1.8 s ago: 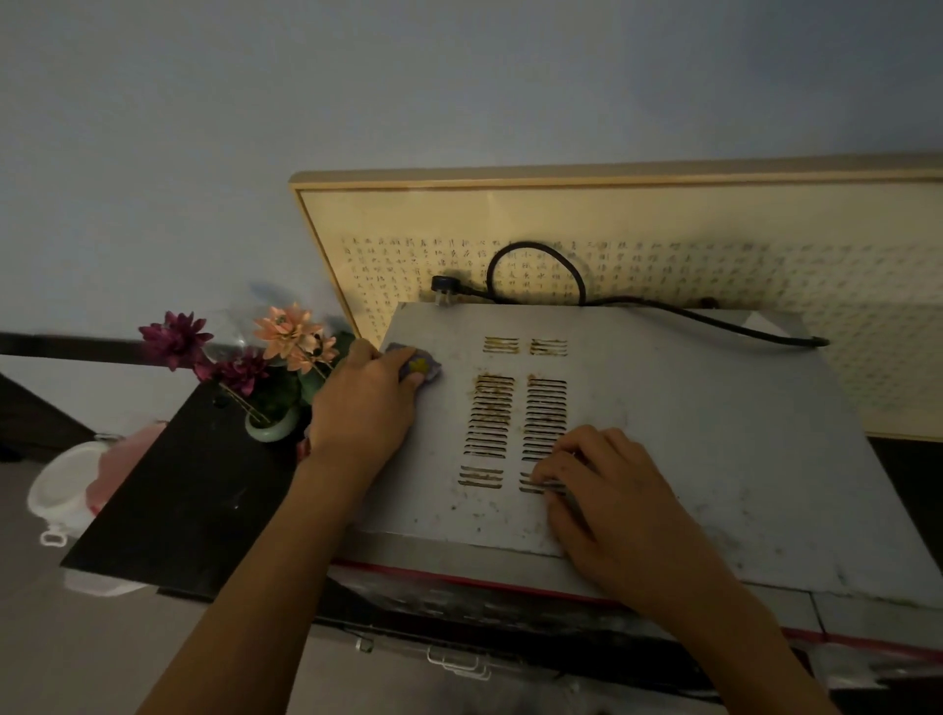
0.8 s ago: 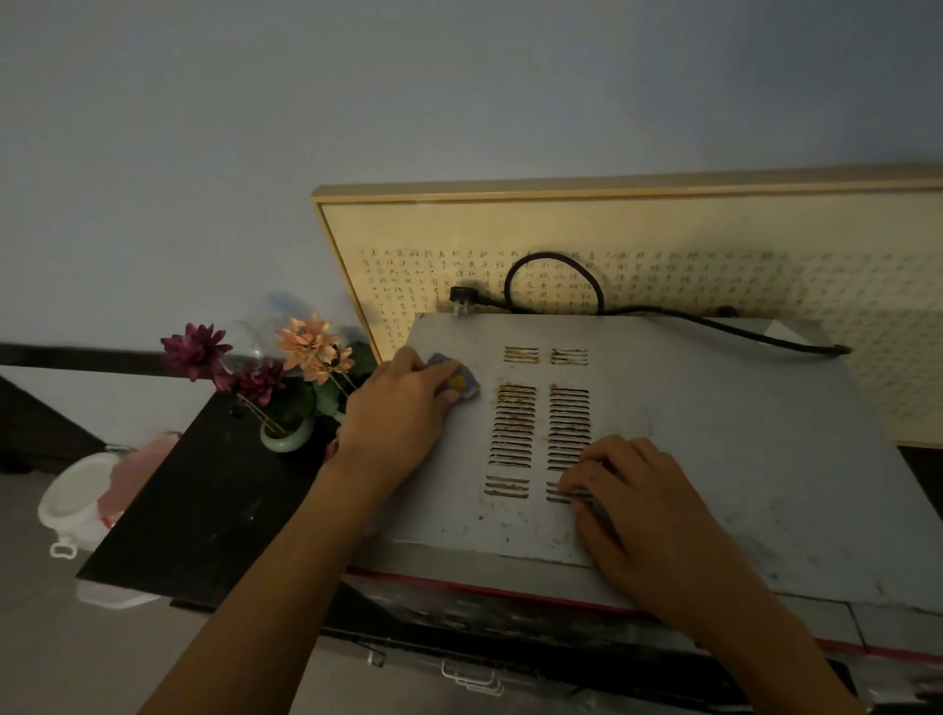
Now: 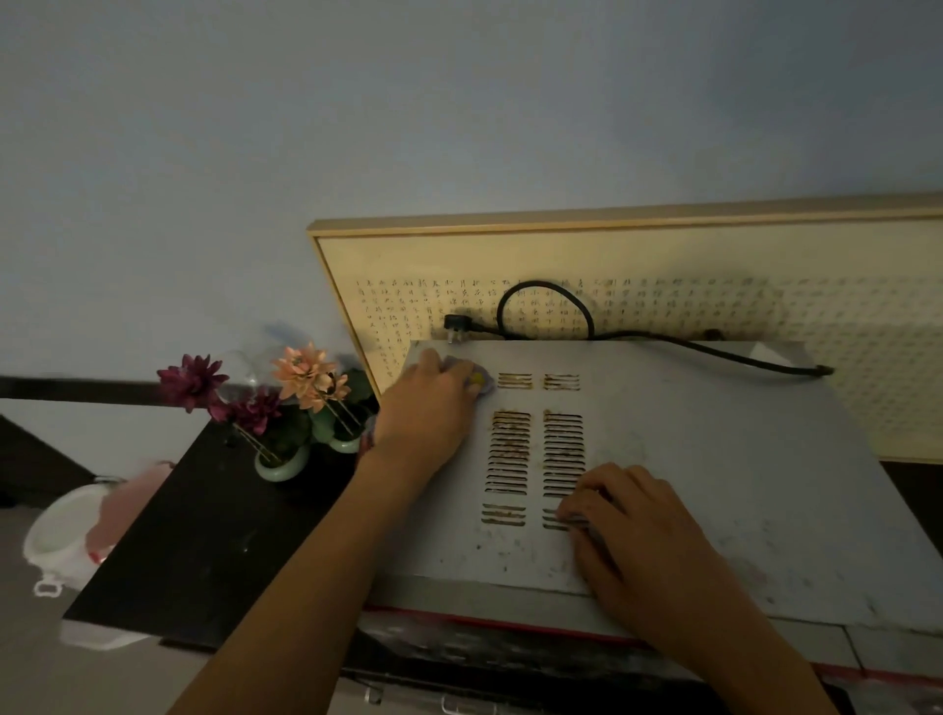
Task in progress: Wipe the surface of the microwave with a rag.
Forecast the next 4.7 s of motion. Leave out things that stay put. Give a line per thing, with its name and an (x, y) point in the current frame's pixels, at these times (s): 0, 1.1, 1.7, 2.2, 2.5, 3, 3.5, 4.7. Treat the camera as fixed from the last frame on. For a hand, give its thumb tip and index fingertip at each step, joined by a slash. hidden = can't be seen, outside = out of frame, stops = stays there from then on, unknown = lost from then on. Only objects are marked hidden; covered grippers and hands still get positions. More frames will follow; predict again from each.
purple rag with yellow patch: (473, 377) (504, 353) (480, 389) (394, 576) (300, 595) (286, 629) (351, 628) (353, 602)
left hand: (474, 378)/(469, 366) (483, 355)/(479, 352) (482, 392)/(475, 377) (411, 612)/(386, 558) (307, 616)/(292, 578) (287, 632)/(291, 595) (347, 632)/(357, 597) (340, 610)/(356, 574)
right hand: (576, 525)/(565, 514) (577, 530)/(566, 517) (582, 538)/(568, 520) (580, 550)/(571, 526) (467, 554)/(463, 546) (342, 532)/(363, 498) (345, 533)/(367, 493) (337, 534)/(362, 494)

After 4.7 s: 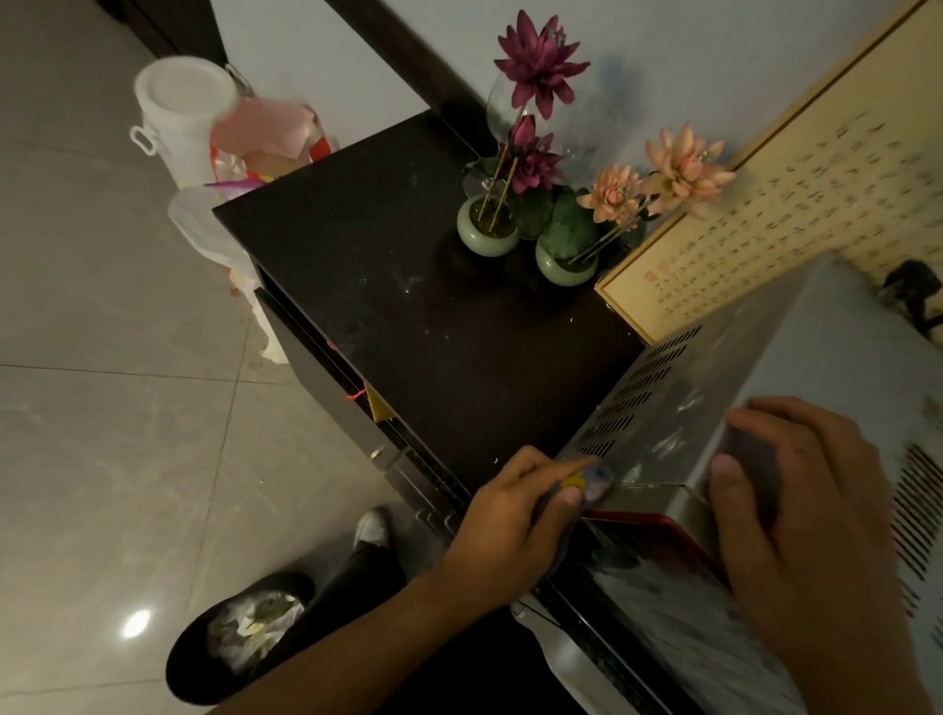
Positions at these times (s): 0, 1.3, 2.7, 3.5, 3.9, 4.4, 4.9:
purple rag with yellow patch: (584, 482) (509, 410) (610, 455) (641, 422) (629, 427) (655, 400) (686, 394)
left hand: (573, 483)/(592, 453) (507, 415)/(523, 387) (603, 451)/(627, 424) (638, 419)/(650, 392) (621, 420)/(638, 403) (645, 395)/(662, 378) (667, 390)/(685, 362)

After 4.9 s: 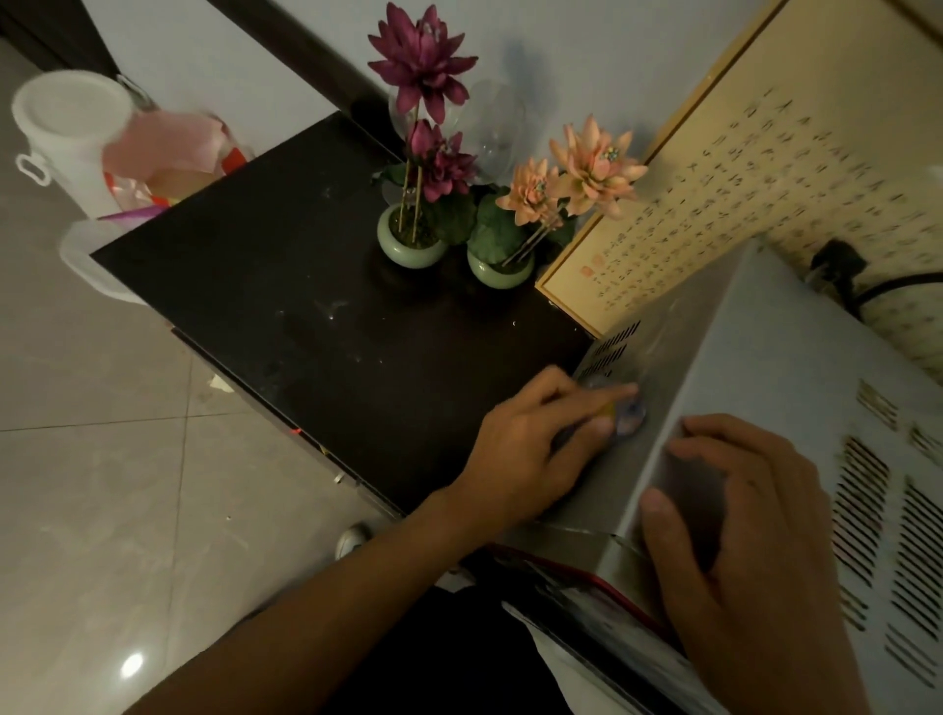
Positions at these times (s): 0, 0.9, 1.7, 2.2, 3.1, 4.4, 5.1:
purple rag with yellow patch: (620, 411) (624, 387) (619, 360) (617, 362) (657, 303) (561, 383) (484, 507)
left hand: (599, 410)/(617, 376) (614, 383)/(624, 360) (613, 355)/(625, 340) (608, 358)/(623, 348) (651, 298)/(662, 297) (567, 377)/(571, 392) (487, 497)/(490, 509)

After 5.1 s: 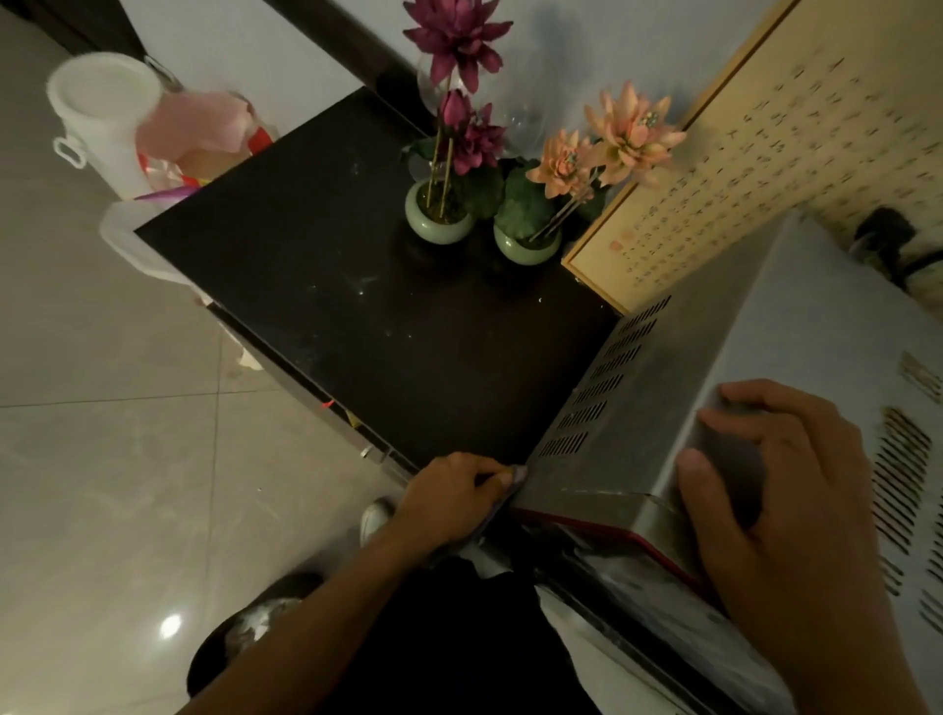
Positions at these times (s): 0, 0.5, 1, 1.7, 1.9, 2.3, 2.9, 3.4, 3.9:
purple rag with yellow patch: (511, 476) (538, 489) (582, 543) (546, 540) (681, 599) (526, 545) (566, 572) (730, 631) (573, 583)
left hand: (515, 466)/(517, 479) (533, 496)/(549, 469) (585, 570)/(569, 522) (554, 557)/(529, 519) (688, 622)/(668, 580) (536, 558)/(515, 528) (583, 591)/(559, 555) (723, 655)/(705, 616) (584, 593)/(556, 564)
right hand: (684, 458)/(706, 422) (709, 510)/(697, 441) outside/(845, 647) outside/(880, 669) outside/(875, 663) outside/(881, 669) outside/(875, 665) outside/(876, 663) outside/(870, 665)

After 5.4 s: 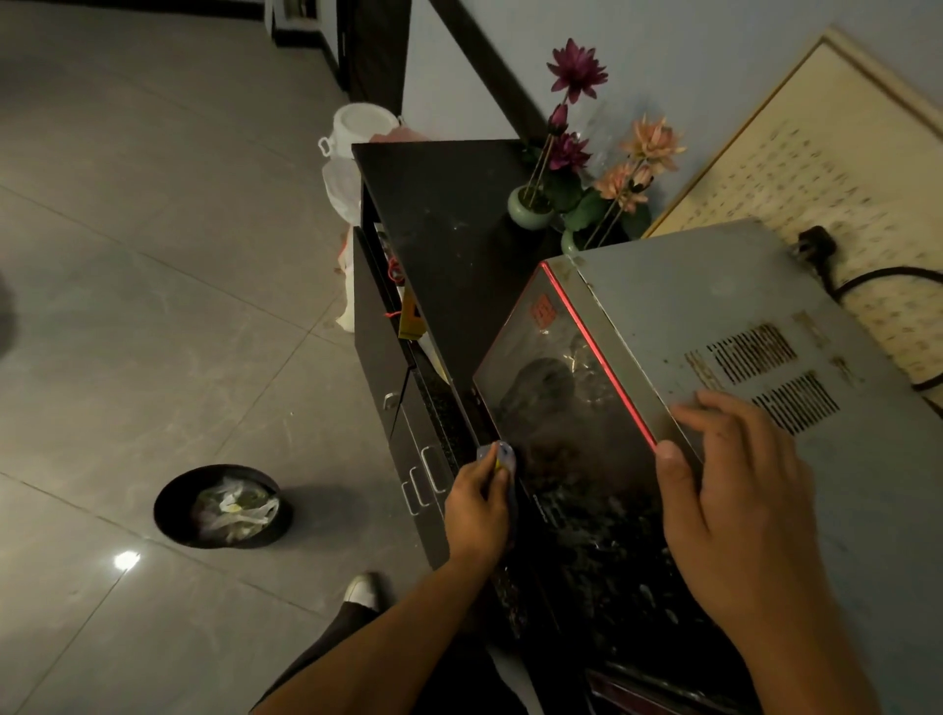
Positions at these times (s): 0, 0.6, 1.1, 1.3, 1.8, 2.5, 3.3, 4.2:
purple rag with yellow patch: (498, 457) (551, 458) (615, 444) (585, 466) (577, 484) (559, 532) (569, 536) (694, 595)
left hand: (503, 467)/(496, 439) (544, 473)/(549, 439) (606, 466)/(608, 418) (579, 487)/(582, 450) (578, 503)/(573, 460) (570, 547)/(558, 516) (576, 553)/(569, 516) (678, 615)/(690, 578)
right hand: (671, 446)/(674, 419) (667, 447)/(674, 421) (671, 448)/(676, 421) (680, 451)/(675, 418) (725, 520)/(711, 456) (804, 666)/(776, 577) (779, 671)/(772, 579) (771, 649)/(773, 574)

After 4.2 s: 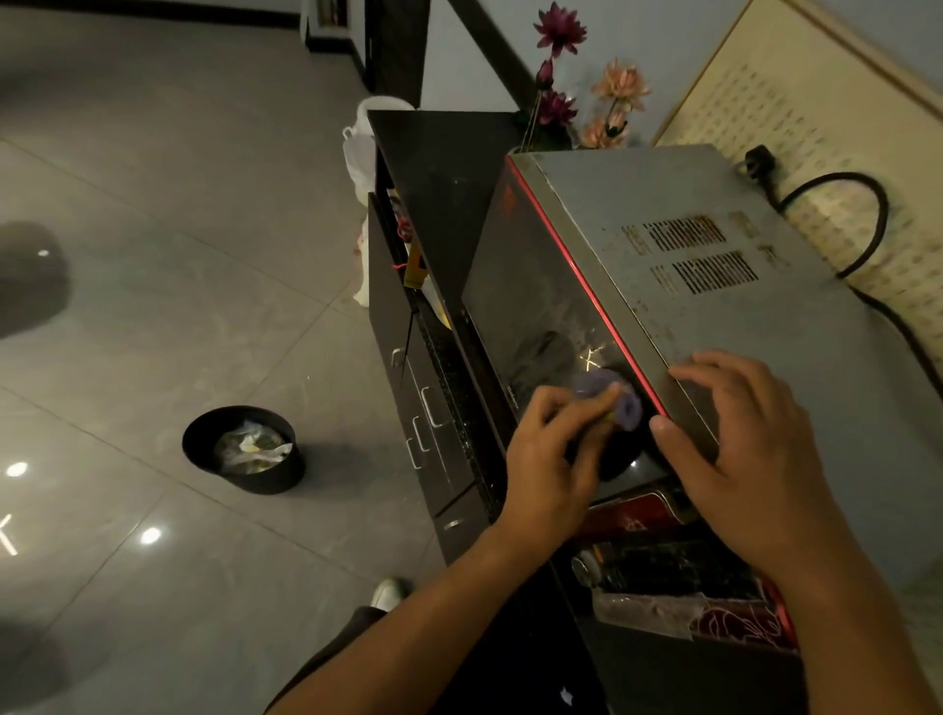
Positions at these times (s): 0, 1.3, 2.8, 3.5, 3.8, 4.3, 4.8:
purple rag with yellow patch: (613, 400) (545, 493) (548, 537) (618, 537) (599, 537) (566, 562) (607, 578)
left hand: (601, 420)/(608, 384) (547, 505)/(550, 500) (559, 563)/(554, 535) (635, 564)/(622, 544) (611, 559)/(601, 547) (581, 572)/(576, 551) (617, 595)/(614, 566)
right hand: (659, 413)/(673, 373) (689, 399)/(675, 368) (773, 440)/(728, 390) (879, 479)/(820, 433) (902, 484)/(823, 438) (886, 474)/(832, 448) (827, 475)/(814, 449)

